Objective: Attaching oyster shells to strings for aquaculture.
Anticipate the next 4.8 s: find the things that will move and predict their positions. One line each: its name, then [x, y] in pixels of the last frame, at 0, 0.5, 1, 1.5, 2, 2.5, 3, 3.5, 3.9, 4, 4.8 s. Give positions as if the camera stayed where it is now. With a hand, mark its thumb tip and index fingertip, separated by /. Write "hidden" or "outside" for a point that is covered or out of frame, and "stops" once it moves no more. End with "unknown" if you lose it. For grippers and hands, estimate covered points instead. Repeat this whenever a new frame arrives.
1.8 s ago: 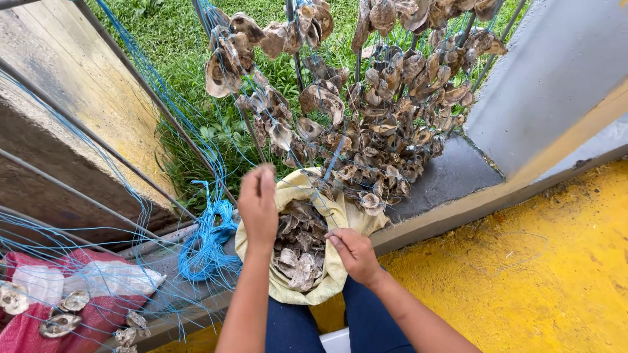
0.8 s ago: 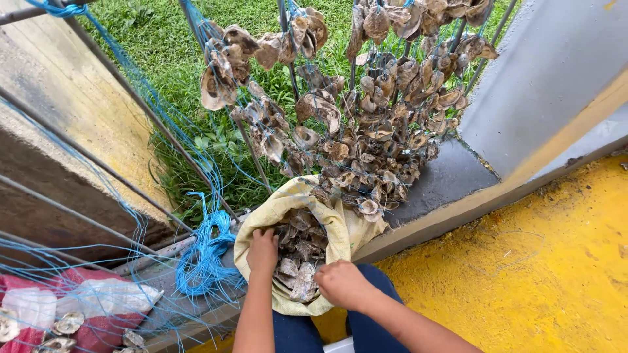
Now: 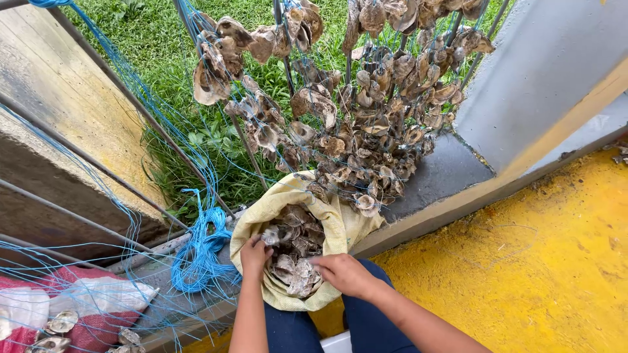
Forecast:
blue string strand: [314, 221] [316, 213] [321, 222] [323, 223] [323, 217] [320, 219] [319, 220] [313, 225] [302, 224] [302, 224] [310, 245]
small round oyster shell: [270, 236] [271, 248] [274, 262] [273, 261] [277, 258] [279, 243] [282, 242] [291, 246] [306, 252] [309, 252] [311, 249]
left hand: [263, 240]/[263, 235] [270, 252]/[273, 247] [264, 263]/[272, 261] [257, 263]/[269, 260] [284, 262]/[273, 251] [268, 252]/[275, 246] [271, 251]/[274, 245] [285, 255]/[282, 241] [318, 268]/[292, 237] [320, 269]/[295, 238] [301, 256]/[307, 252]
right hand: [316, 270]/[311, 263] [324, 260]/[316, 247] [317, 280]/[316, 272] [325, 283]/[325, 278] [326, 263]/[328, 260] [316, 259]/[318, 256] [314, 257]/[315, 253] [313, 249]/[315, 249] [316, 237]/[315, 243] [318, 236]/[316, 241] [323, 251]/[320, 248]

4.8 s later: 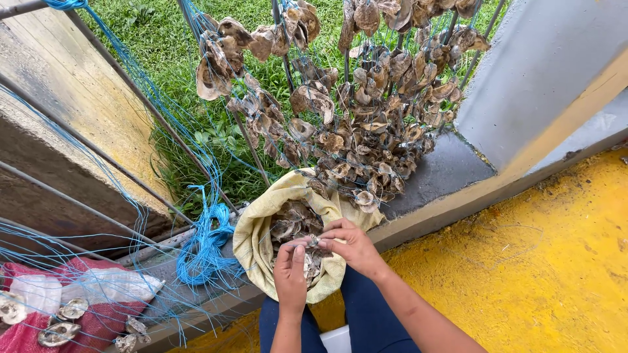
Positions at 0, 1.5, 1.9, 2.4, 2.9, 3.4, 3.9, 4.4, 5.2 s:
blue string strand: [310, 238] [290, 210] [278, 218] [262, 216] [258, 214] [271, 176] [272, 161] stops
small round oyster shell: [311, 242] [283, 184] [280, 185] [276, 188] [274, 190] [274, 186] hidden hidden [278, 186]
left hand: [301, 248]/[308, 245] [332, 301]/[336, 306] [319, 249]/[304, 232] [272, 206]/[266, 193] [268, 206]/[268, 198] [265, 184]/[263, 179] [268, 166]/[269, 165] stops
right hand: [323, 245]/[321, 241] [283, 186]/[278, 175] [278, 185]/[278, 181] [273, 185]/[278, 184] [269, 188]/[270, 175] [273, 184]/[277, 181] [270, 173]/[274, 171] [279, 168]/[281, 164] [276, 172]/[273, 166]

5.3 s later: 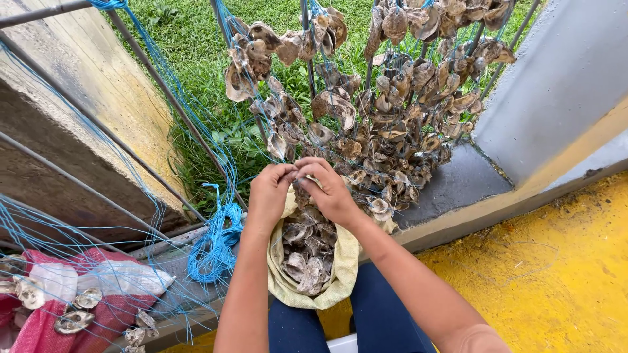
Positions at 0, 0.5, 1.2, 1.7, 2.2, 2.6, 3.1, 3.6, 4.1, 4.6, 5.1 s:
blue string strand: [295, 173] [331, 179] [329, 220] [332, 234] [336, 243] [328, 253] [329, 254] [324, 254] [319, 193] [320, 204] [320, 213]
small round oyster shell: [300, 191] [289, 186] [297, 195] [310, 197] [316, 201] [305, 203] [302, 204] [299, 203] [273, 198] [279, 172] [279, 172]
left hand: [293, 174]/[293, 168] [284, 175]/[285, 169] [285, 186]/[290, 177] [294, 191]/[297, 182] [303, 193]/[293, 180] [297, 193]/[293, 193] [293, 196]/[290, 199] [293, 197]/[289, 201] [267, 189]/[262, 193] [283, 209]/[282, 208] [312, 227]/[307, 208]
right hand: [301, 183]/[299, 178] [396, 170]/[391, 171] [370, 237]/[363, 241] [358, 252]/[351, 257] [347, 267]/[342, 273] [335, 274]/[332, 274] [332, 274]/[329, 273] [332, 272]/[329, 271] [403, 193]/[395, 197] [363, 234]/[355, 234] [358, 251]/[352, 254]

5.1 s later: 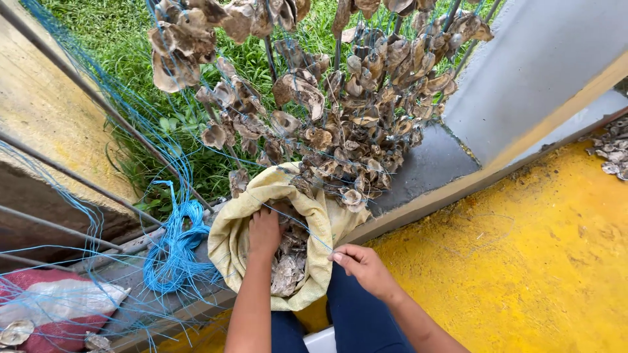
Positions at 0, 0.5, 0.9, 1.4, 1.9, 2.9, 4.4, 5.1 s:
blue string strand: [292, 218] [297, 234] [289, 251] [295, 257] [297, 261] [288, 264] [282, 262] [281, 251]
elongated white oyster shell: hidden [274, 234] [278, 260] [286, 262] [284, 263] [305, 267] [289, 287] [289, 266]
left hand: [284, 228]/[278, 207] [266, 237]/[268, 242] [263, 260]/[273, 258] [271, 263]/[279, 260] [269, 265]/[278, 262] [294, 274]/[291, 260] [330, 330]/[335, 341] [334, 338]/[337, 350]
right hand: [337, 257]/[330, 260] [327, 265]/[327, 258] [314, 269]/[319, 268] [313, 273]/[317, 270] [313, 274]/[317, 270] [311, 262]/[312, 257] [298, 288]/[293, 281] [291, 276]/[284, 256]

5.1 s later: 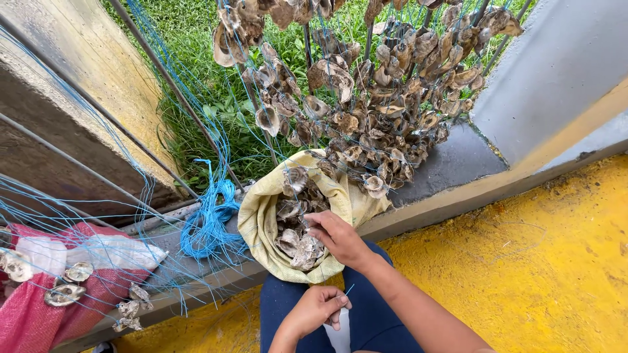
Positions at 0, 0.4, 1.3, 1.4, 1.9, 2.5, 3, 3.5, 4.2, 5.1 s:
blue string strand: [304, 214] [307, 210] [298, 218] [301, 218] [309, 202] [308, 199] [331, 209] [344, 228] [331, 241] [328, 248]
elongated white oyster shell: [310, 225] [318, 226] [309, 227] [308, 227] [315, 218] [315, 217] [326, 224] [318, 228] [323, 223] [324, 231]
left hand: [345, 297]/[347, 309] [332, 264]/[330, 264] [288, 228]/[291, 222] [288, 224]/[291, 217] [310, 210]/[310, 206] [309, 205]/[311, 203] [313, 215]/[313, 207] [302, 221]/[309, 209] [308, 225]/[312, 217] [310, 226]/[310, 223]
right hand: [311, 233]/[306, 215] [315, 227]/[313, 220] [311, 225]/[313, 219] [310, 226]/[312, 221] [318, 218]/[319, 214] [322, 215]/[315, 201] [350, 207]/[336, 205] [344, 231]/[330, 233] [333, 245]/[321, 246] [329, 254]/[319, 254]

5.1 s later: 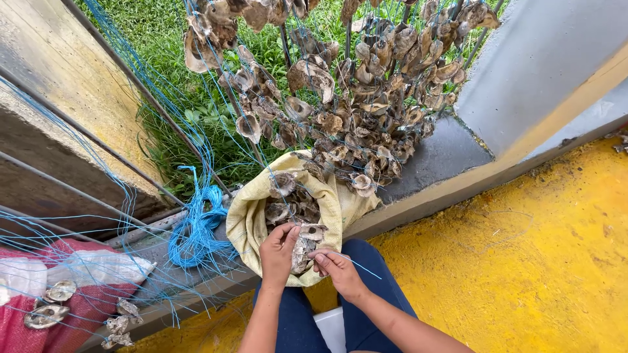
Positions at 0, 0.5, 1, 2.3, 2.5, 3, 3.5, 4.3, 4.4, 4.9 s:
blue string strand: [316, 251] [316, 251] [312, 248] [309, 235] [309, 225] [307, 220] [306, 219] [302, 217] [301, 218] [303, 223]
elongated white oyster shell: [309, 236] [305, 233] [300, 229] [293, 189] stops
cupped brownish oyster shell: hidden hidden hidden [282, 222] [283, 222] [291, 222] [298, 230] [291, 223] [285, 221] [283, 222]
left hand: [297, 230]/[297, 227] [296, 229]/[292, 228] [290, 229]/[287, 229] [297, 231]/[283, 219] [284, 228]/[275, 221] [279, 222]/[279, 215] [278, 218]/[286, 217] [274, 223]/[291, 220] [268, 224]/[284, 219] [263, 226]/[277, 216]
right hand: [318, 257]/[308, 257] [317, 256]/[307, 257] [315, 252]/[305, 253] [325, 239]/[325, 236] [330, 235]/[329, 233] [323, 230]/[320, 223] [311, 223]/[309, 221] [303, 233]/[306, 215] [306, 229]/[307, 211] [307, 227]/[312, 226]

